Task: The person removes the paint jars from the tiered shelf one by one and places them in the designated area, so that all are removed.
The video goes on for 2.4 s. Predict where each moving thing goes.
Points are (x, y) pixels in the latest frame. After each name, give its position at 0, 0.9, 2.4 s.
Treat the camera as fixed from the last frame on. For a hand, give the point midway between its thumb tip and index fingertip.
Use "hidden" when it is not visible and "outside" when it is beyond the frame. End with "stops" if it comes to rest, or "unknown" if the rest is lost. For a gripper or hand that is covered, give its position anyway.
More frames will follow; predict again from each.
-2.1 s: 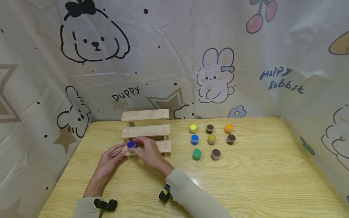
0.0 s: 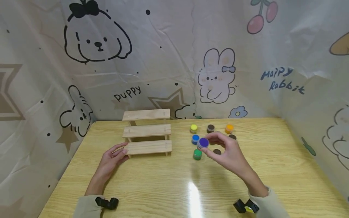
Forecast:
purple paint jar: (203, 144) (226, 146) (235, 154)
right hand: (202, 144) (225, 145) (234, 152)

